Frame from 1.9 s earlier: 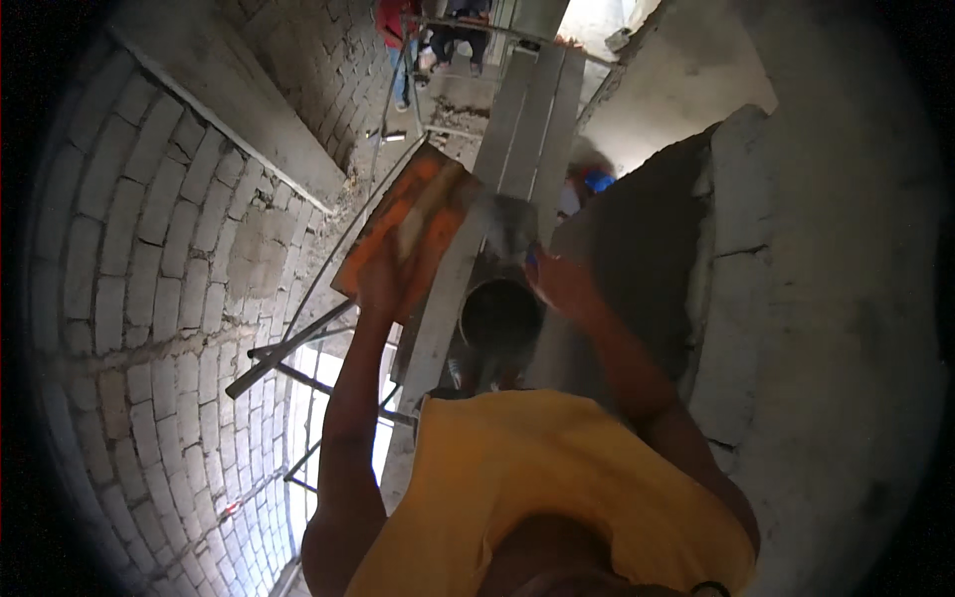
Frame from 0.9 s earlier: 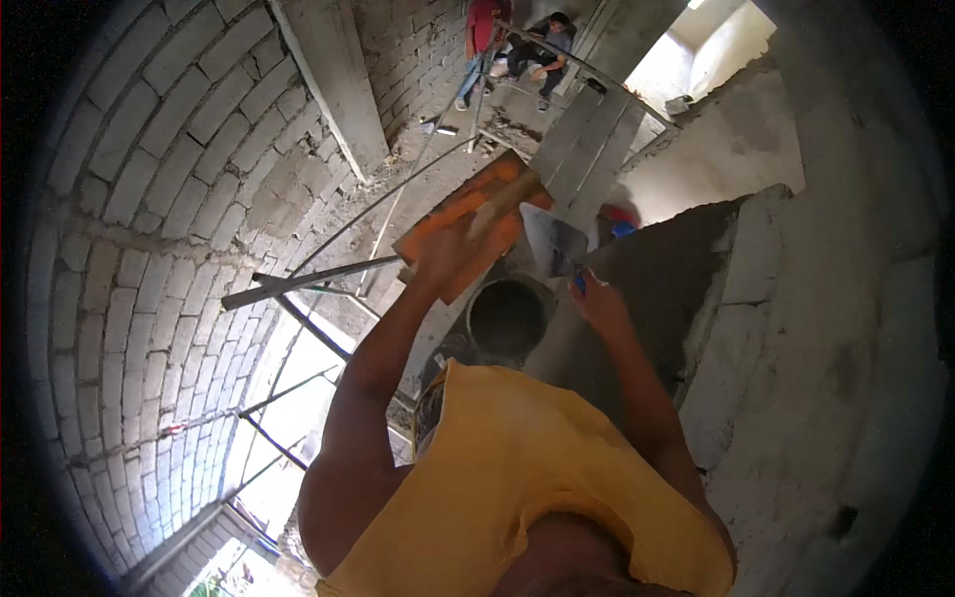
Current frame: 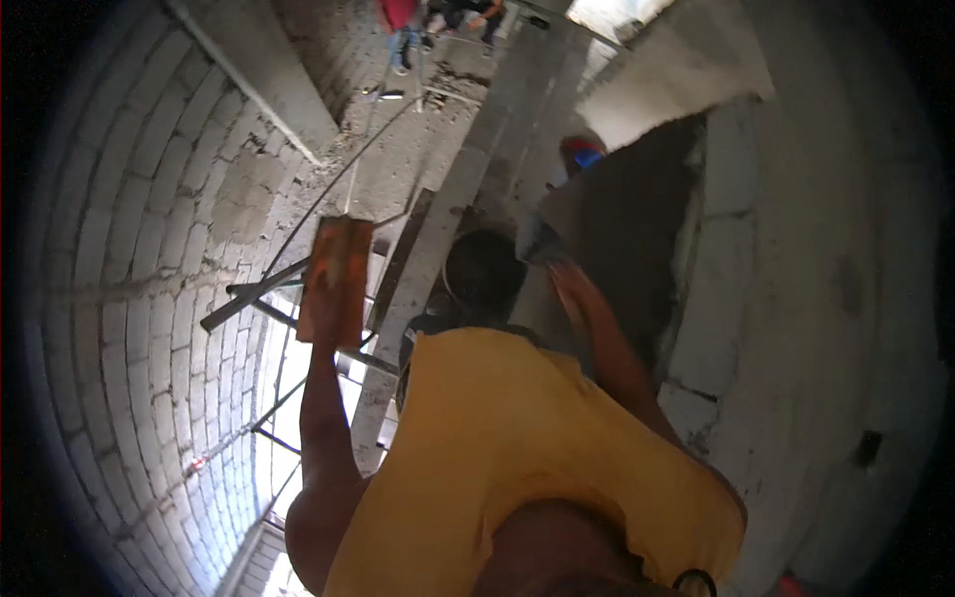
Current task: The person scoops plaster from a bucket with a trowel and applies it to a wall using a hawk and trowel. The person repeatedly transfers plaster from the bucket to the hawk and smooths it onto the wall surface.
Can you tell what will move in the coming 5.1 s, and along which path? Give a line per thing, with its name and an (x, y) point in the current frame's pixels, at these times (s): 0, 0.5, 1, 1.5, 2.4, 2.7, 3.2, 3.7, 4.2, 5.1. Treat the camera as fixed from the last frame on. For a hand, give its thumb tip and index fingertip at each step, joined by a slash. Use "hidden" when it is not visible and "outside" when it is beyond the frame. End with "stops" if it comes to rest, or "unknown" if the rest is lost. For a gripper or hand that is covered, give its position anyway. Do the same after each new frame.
orange plastering float with wooden handle: (337, 279) (289, 348) (296, 325) (298, 309) (270, 272) (282, 261) (354, 160) (422, 126) (448, 144) (453, 80)
metal trowel with blue and wood handle: (540, 246) (494, 289) (482, 306) (496, 304) (529, 299) (561, 248) (566, 109) (532, 59) (447, 41) (436, 58)
left hand: (338, 283)/(323, 273) (286, 354)/(272, 346) (290, 348)/(287, 325) (285, 322)/(275, 302) (269, 271)/(258, 261) (276, 251)/(266, 242) (349, 145)/(337, 141) (413, 120)/(401, 123) (451, 143)/(441, 151) (453, 75)/(455, 83)
right hand: (547, 266)/(544, 272) (498, 305)/(499, 304) (483, 284)/(485, 286) (470, 296)/(475, 298) (532, 310)/(534, 316) (555, 272)/(558, 278) (573, 130)/(576, 137) (551, 73)/(555, 73) (461, 48)/(457, 44) (463, 54)/(461, 54)

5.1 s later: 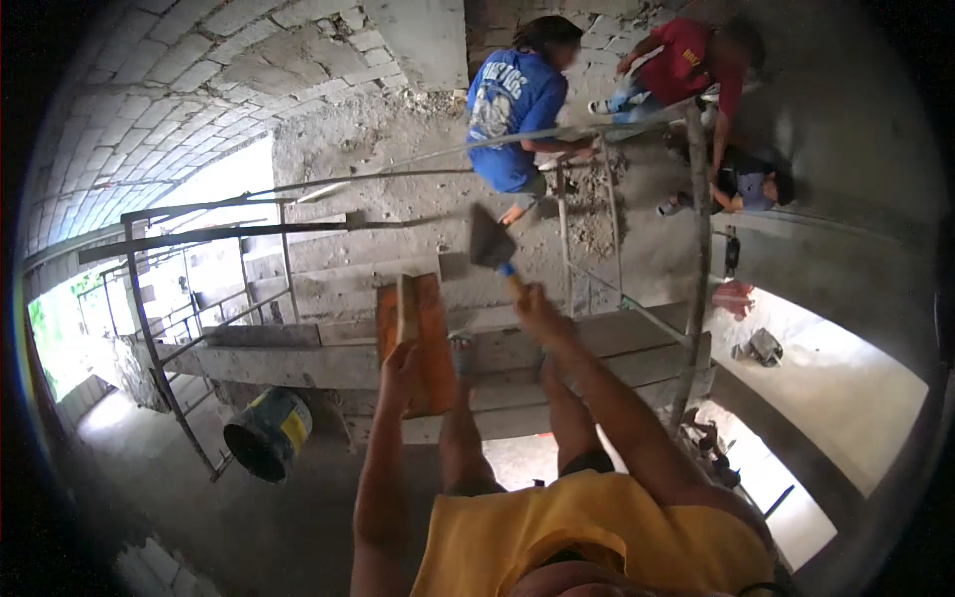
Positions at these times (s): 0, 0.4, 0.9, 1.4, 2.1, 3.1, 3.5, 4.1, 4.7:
orange plastering float with wooden handle: (413, 343) (461, 336) (408, 443) (408, 488) (424, 504) (423, 504) (426, 505) (429, 506) (413, 499)
metal trowel with blue and wood handle: (494, 246) (416, 304) (360, 412) (381, 450) (399, 468) (403, 468) (404, 470) (402, 475) (393, 470)
left hand: (415, 344)/(420, 341) (441, 335)/(454, 333) (394, 443)/(386, 441) (418, 489)/(398, 478) (436, 505)/(418, 491) (434, 508)/(427, 506) (438, 504)/(428, 501) (440, 508)/(425, 496) (421, 499)/(409, 487)
right hand: (519, 298)/(527, 286) (471, 341)/(475, 310) (522, 187)/(527, 158) (480, 171)/(487, 151) (495, 184)/(501, 159) (587, 253)/(588, 239) (542, 215)/(542, 193) (512, 146)/(519, 110) (531, 123)/(545, 121)

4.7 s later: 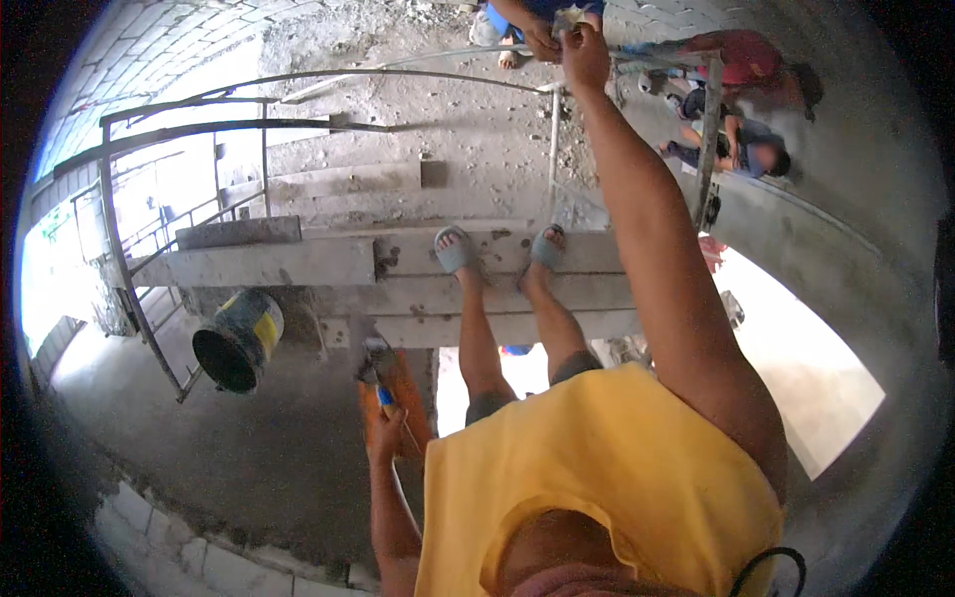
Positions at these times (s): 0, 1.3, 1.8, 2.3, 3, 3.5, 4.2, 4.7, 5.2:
orange plastering float with wooden handle: (394, 403) (467, 171) (378, 366) (405, 425) (374, 381) (365, 409) (325, 473) (301, 490) (340, 486)
metal trowel with blue and wood handle: (378, 369) (571, 92) (624, 60) (614, 33) (585, 23) stops
long thin wooden strip: (567, 22) (549, 148) (643, 126) (628, 94) (543, 114) (359, 342) (289, 410) (272, 430) (290, 465)
left hand: (402, 403)/(388, 391) (533, 220)/(501, 183) (410, 351)/(390, 358) (413, 406)/(405, 408) (384, 384)/(378, 377) (430, 409)/(398, 380) (348, 478)/(350, 445) (350, 491)/(324, 459) (350, 512)/(350, 459)
right hand: (563, 30)/(576, 32) (534, 172)/(532, 174) (614, 93)/(612, 103) (599, 50)/(598, 62) (527, 43)/(521, 61) (290, 295)/(320, 314) (239, 412)/(238, 376) (264, 447)/(280, 399) (290, 499)/(293, 453)

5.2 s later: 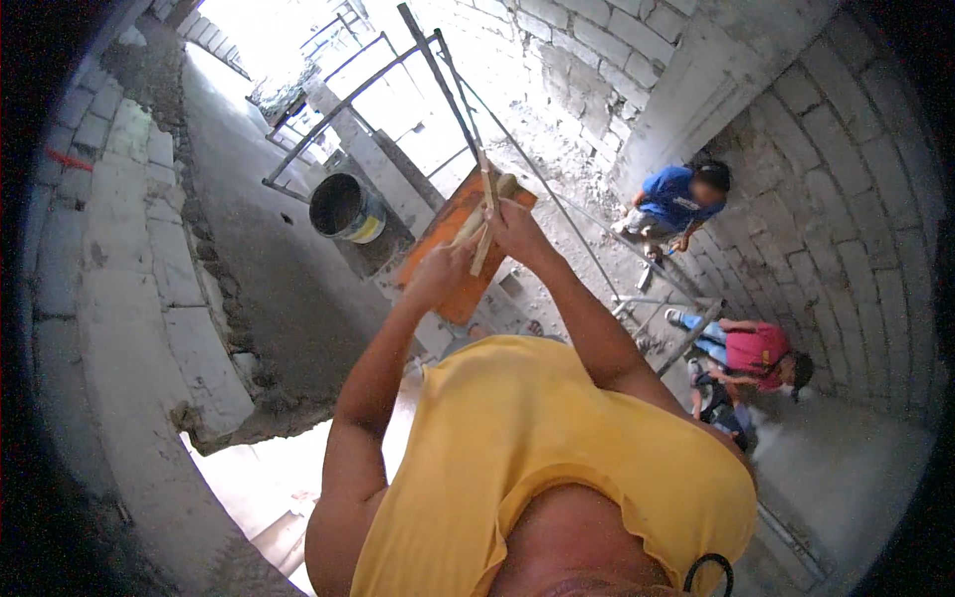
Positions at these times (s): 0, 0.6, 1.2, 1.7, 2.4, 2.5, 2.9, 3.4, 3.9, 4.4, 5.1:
orange plastering float with wooden handle: (466, 243) (485, 239) (480, 235) (515, 269) (491, 255) (473, 250) (403, 264) (407, 267) (401, 268) (455, 247) (475, 242)
long thin wooden strip: (488, 212) (494, 202) (487, 217) (513, 221) (602, 287) (606, 321) (571, 426) (576, 411) (577, 363) (513, 229) (476, 244)
short flat piece of wood: hidden hidden hidden (495, 279) (475, 236) (459, 236) (394, 246) (401, 251) (397, 253) (439, 242) (452, 238)
left hand: (468, 245)/(470, 248) (486, 236)/(483, 234) (470, 235)/(473, 237) (502, 262)/(502, 265) (475, 240)/(473, 247) (460, 239)/(456, 245) (399, 249)/(400, 252) (407, 252)/(407, 251) (398, 253)/(397, 255) (439, 242)/(440, 251) (446, 232)/(461, 244)
right hand: (489, 210)/(490, 213) (492, 206)/(494, 185) (478, 239)/(488, 195) (502, 243)/(512, 222) (585, 301)/(603, 297) (588, 334)/(602, 333) (559, 437)/(568, 440) (568, 416)/(574, 421) (574, 368)/(579, 377) (508, 252)/(509, 238) (505, 261)/(502, 249)

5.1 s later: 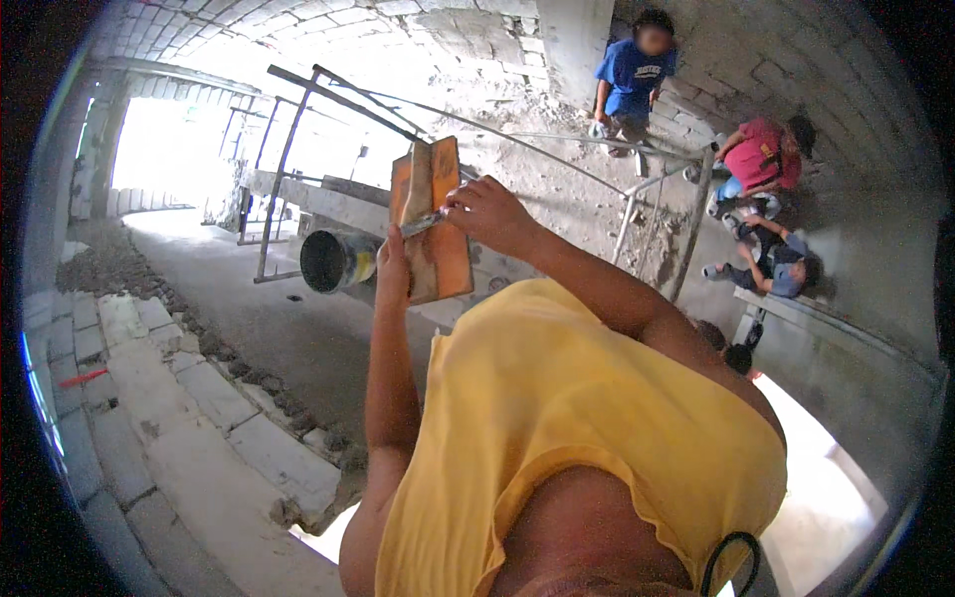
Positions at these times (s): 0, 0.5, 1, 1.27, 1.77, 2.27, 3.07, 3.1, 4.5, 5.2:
orange plastering float with wooden handle: (430, 221) (454, 212) (412, 241) (346, 275) (313, 332) (305, 300) (297, 302) (298, 302) (285, 246) (281, 218)
black bucket with yellow label: (337, 261) (337, 261) (337, 261) (337, 261) (337, 261) (337, 261) (328, 259) (330, 261) (316, 230) (321, 201)
short flat piece of wood: (407, 230) hidden hidden hidden hidden hidden (346, 230) (349, 231) (353, 208) (357, 196)
left hand: (397, 227)/(420, 230) (437, 220)/(438, 221) (390, 237)/(397, 232) (329, 286)/(332, 281) (303, 331)/(305, 326) (300, 308)/(298, 305) (302, 299)/(304, 299) (303, 297)/(305, 299) (294, 244)/(294, 246) (285, 215)/(288, 214)
right hand: (461, 222)/(451, 213) (461, 229)/(458, 213) (585, 195)/(584, 190) (653, 217)/(659, 213) (585, 193)/(590, 199) (439, 170)/(447, 161) (341, 238)/(352, 228) (343, 240)/(354, 230) (347, 217)/(355, 204) (349, 197)/(363, 194)

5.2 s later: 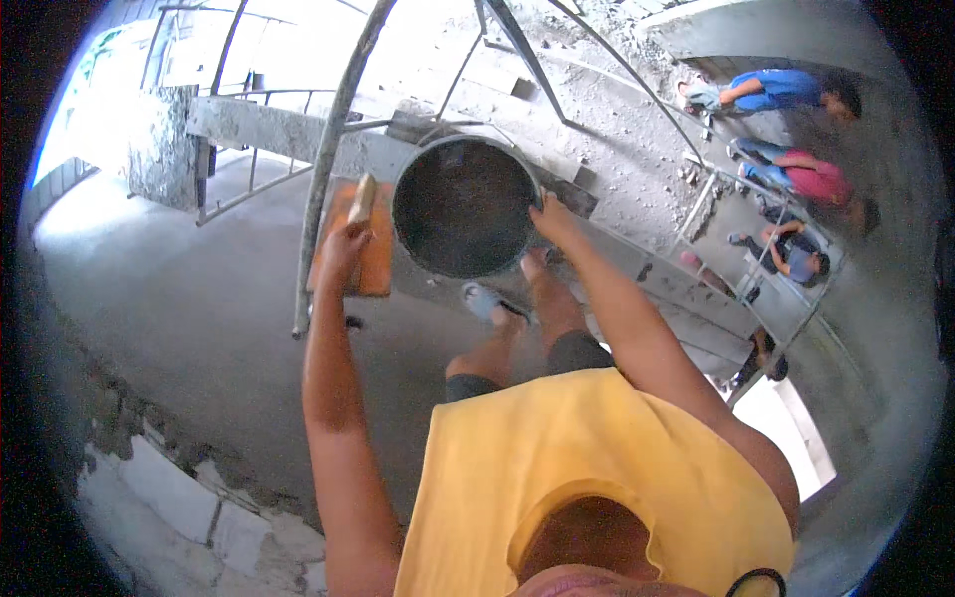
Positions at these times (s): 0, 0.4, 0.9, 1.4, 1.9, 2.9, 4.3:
orange plastering float with wooden handle: (354, 237) (315, 257) (319, 139) (332, 127) (335, 127) stops
short flat piece of wood: (539, 200) (555, 205) (477, 200) hidden hidden (358, 139) hidden
left hand: (367, 232)/(366, 224) (306, 291)/(310, 268) (316, 181)/(300, 155) (322, 140)/(307, 129) (338, 142)/(320, 132) (340, 140)/(322, 128) (347, 136)/(328, 123)
right hand: (527, 203)/(544, 194) (554, 197)/(564, 197) (479, 193)/(487, 188) (465, 188)/(462, 180) (350, 77)/(372, 83) (348, 142)/(372, 135) (362, 107)/(374, 106)

